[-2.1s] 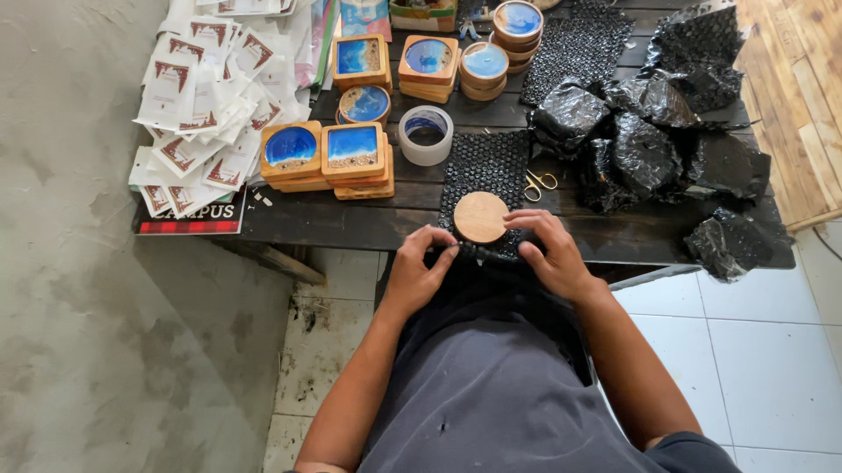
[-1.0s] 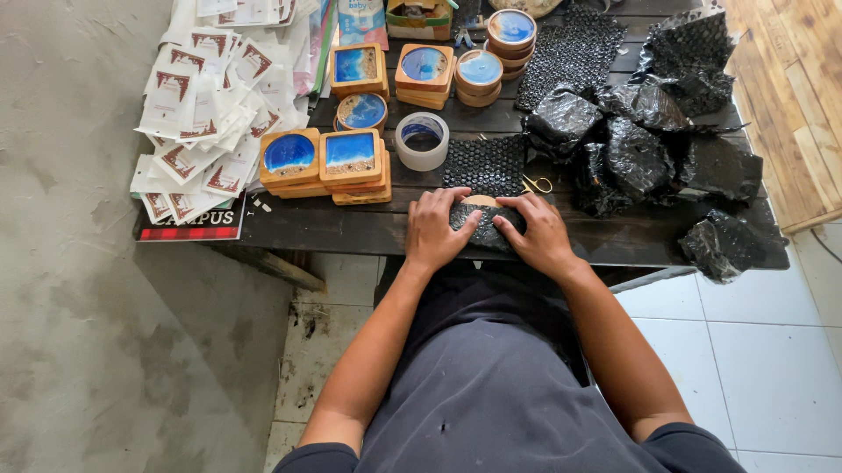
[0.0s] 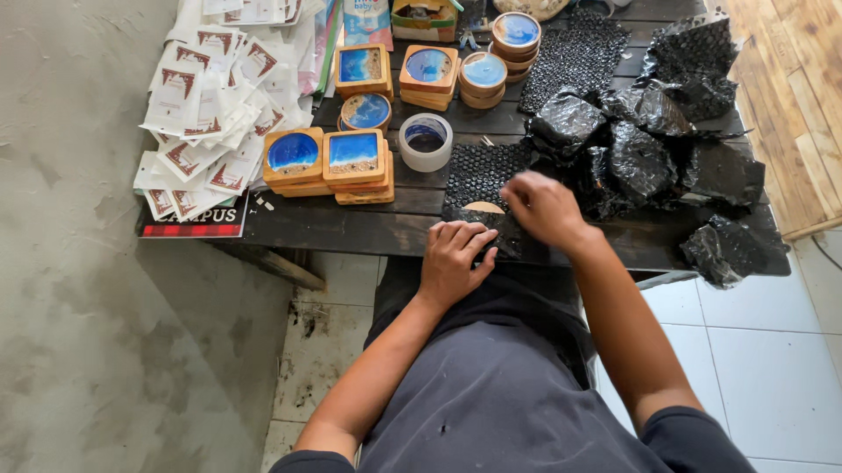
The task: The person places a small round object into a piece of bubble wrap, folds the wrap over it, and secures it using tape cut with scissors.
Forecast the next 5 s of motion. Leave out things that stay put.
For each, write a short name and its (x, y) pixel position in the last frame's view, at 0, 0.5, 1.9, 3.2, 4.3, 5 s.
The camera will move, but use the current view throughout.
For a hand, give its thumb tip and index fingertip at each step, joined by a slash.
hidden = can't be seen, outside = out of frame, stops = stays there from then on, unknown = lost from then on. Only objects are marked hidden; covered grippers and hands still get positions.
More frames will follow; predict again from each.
black bubble wrap piece: (484, 201) (486, 199) (488, 223) (489, 228) (499, 299) (499, 274)
left hand: (495, 250)/(497, 232) (493, 248)/(496, 231) (480, 256)/(463, 233) (466, 259)/(476, 244) (487, 288)/(488, 273) (478, 257)/(477, 240)
right hand: (504, 194)/(506, 189) (484, 162)/(488, 142) (480, 257)/(480, 254) (498, 266)/(483, 259) (498, 286)/(496, 278) (507, 249)/(506, 244)

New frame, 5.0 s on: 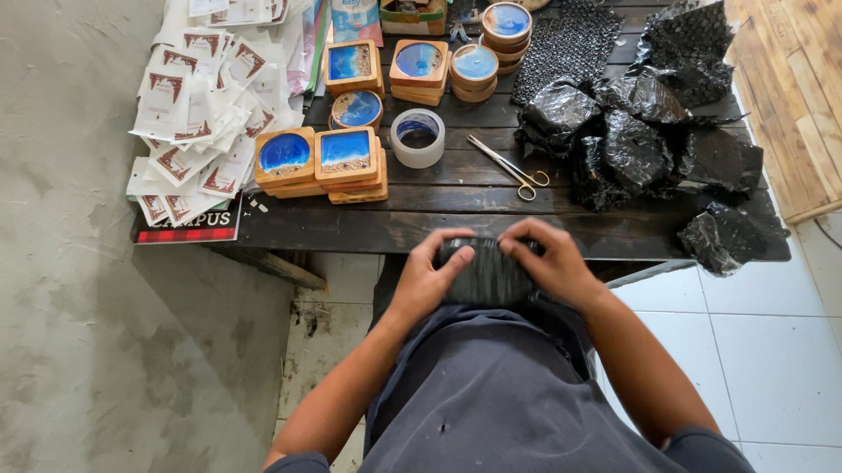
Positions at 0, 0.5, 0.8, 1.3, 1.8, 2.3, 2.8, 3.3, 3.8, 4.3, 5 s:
black bubble wrap piece: (485, 272) (484, 222) stops
roll of clear tape: (417, 137) (417, 137) (417, 137) (422, 136) (487, 226) (512, 218) (509, 236) (499, 249) (489, 319) (502, 330) (499, 327)
left hand: (472, 252)/(471, 235) (479, 232)/(480, 211) (483, 232)/(481, 213) (409, 158)/(418, 128) (480, 214)/(481, 208) (481, 210)/(477, 195) (475, 218)/(470, 210) (455, 212)/(459, 217) (469, 274)/(465, 274) (499, 295)/(498, 286) (496, 309)/(502, 279)
right hand: (502, 244)/(501, 239) (489, 196)/(493, 191) (497, 194)/(498, 187) (534, 212)/(527, 206) (503, 252)/(522, 178) (508, 261)/(527, 217) (499, 280)/(522, 237) (492, 303)/(516, 268) (542, 349)/(515, 321) (538, 190)/(536, 172) (537, 196)/(539, 179)

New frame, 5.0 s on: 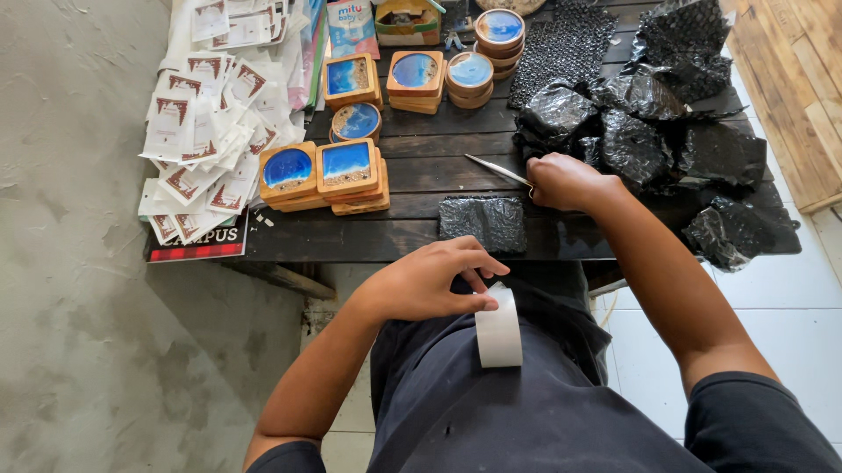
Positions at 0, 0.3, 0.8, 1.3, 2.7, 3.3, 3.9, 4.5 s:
gold-handled scissors: (513, 176) (523, 159) (587, 252) (576, 288) (562, 285) (555, 287) (536, 176) (521, 188)
small piece of clear tape: hidden hidden hidden hidden hidden (491, 293) (487, 275) (489, 271)
left hand: (495, 309)/(500, 279) (485, 306)/(483, 295) (492, 301)/(478, 286) (494, 296)/(488, 288) (503, 297)/(491, 291) (501, 291)/(491, 285) (486, 282)/(478, 276) (488, 278)/(479, 273)
right hand: (537, 195)/(538, 179) (549, 192)/(553, 177) (629, 293)/(632, 251) (639, 320)/(629, 279) (609, 308)/(616, 278) (601, 303)/(602, 281) (559, 210)/(569, 188) (547, 213)/(550, 216)

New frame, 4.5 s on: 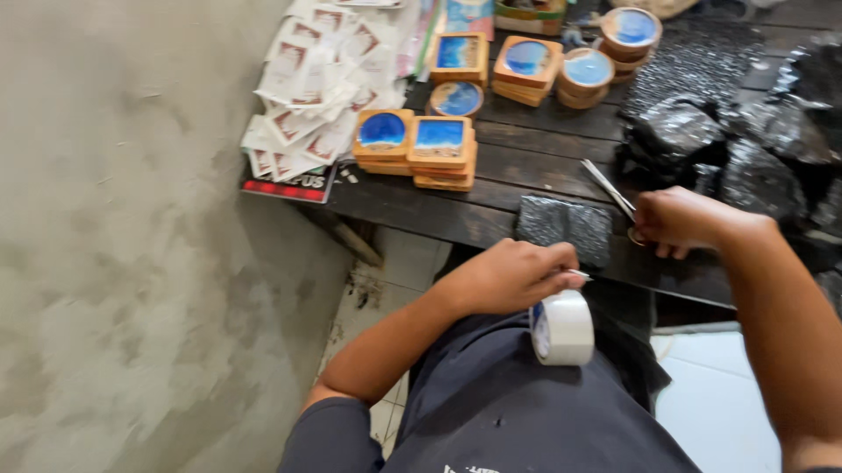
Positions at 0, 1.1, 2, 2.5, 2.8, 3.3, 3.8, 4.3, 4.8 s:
black bubble wrap piece: (564, 230) (564, 230) (564, 230) (564, 230) (564, 228) (587, 193) (559, 218) stops
roll of clear tape: (562, 327) (567, 325) (533, 135) (520, 124) stops
small piece of clear tape: (578, 275) (605, 245) (619, 268) (613, 268) (581, 283) (609, 269) (613, 268) (591, 247) (548, 244)
left hand: (577, 281)/(564, 274) (584, 316)/(575, 281) (512, 128)/(519, 106) (571, 201)/(568, 171) (564, 233)/(557, 200) (558, 205)/(564, 184) (547, 244)/(548, 231) (541, 242)/(538, 240) (534, 245)/(534, 242)
right hand: (641, 230)/(643, 234) (631, 251)/(629, 253) (644, 270)/(635, 265) (635, 271)/(627, 263) (603, 279)/(592, 261) (624, 272)/(611, 255) (630, 269)/(616, 256) (597, 251)/(594, 240) (563, 250)/(560, 237)

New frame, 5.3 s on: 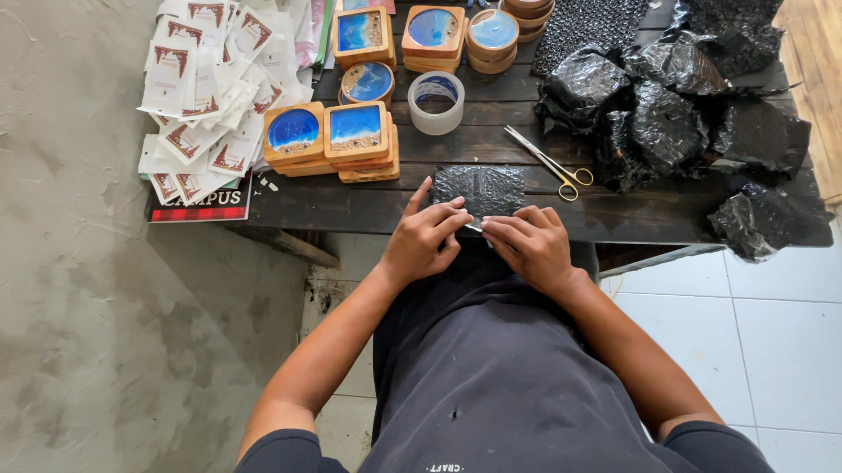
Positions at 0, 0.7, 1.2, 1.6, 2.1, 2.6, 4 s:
black bubble wrap piece: (479, 197) (477, 197) (479, 198) (481, 196) (492, 225) (483, 229) (491, 243)
small piece of clear tape: (475, 227) (475, 228) (478, 225) (481, 215) (494, 235) (503, 224) hidden
left hand: (453, 232)/(472, 218) (461, 237)/(474, 222) (465, 227)/(475, 217) (467, 217)/(476, 213) (476, 232)/(429, 194) (504, 256)/(458, 195) (500, 251)/(493, 227)
right hand: (488, 231)/(483, 226) (492, 232)/(488, 231) (491, 233)/(488, 224) (488, 224)/(483, 206) (507, 237)/(509, 224) (515, 248)/(518, 241) (528, 244)/(531, 233)

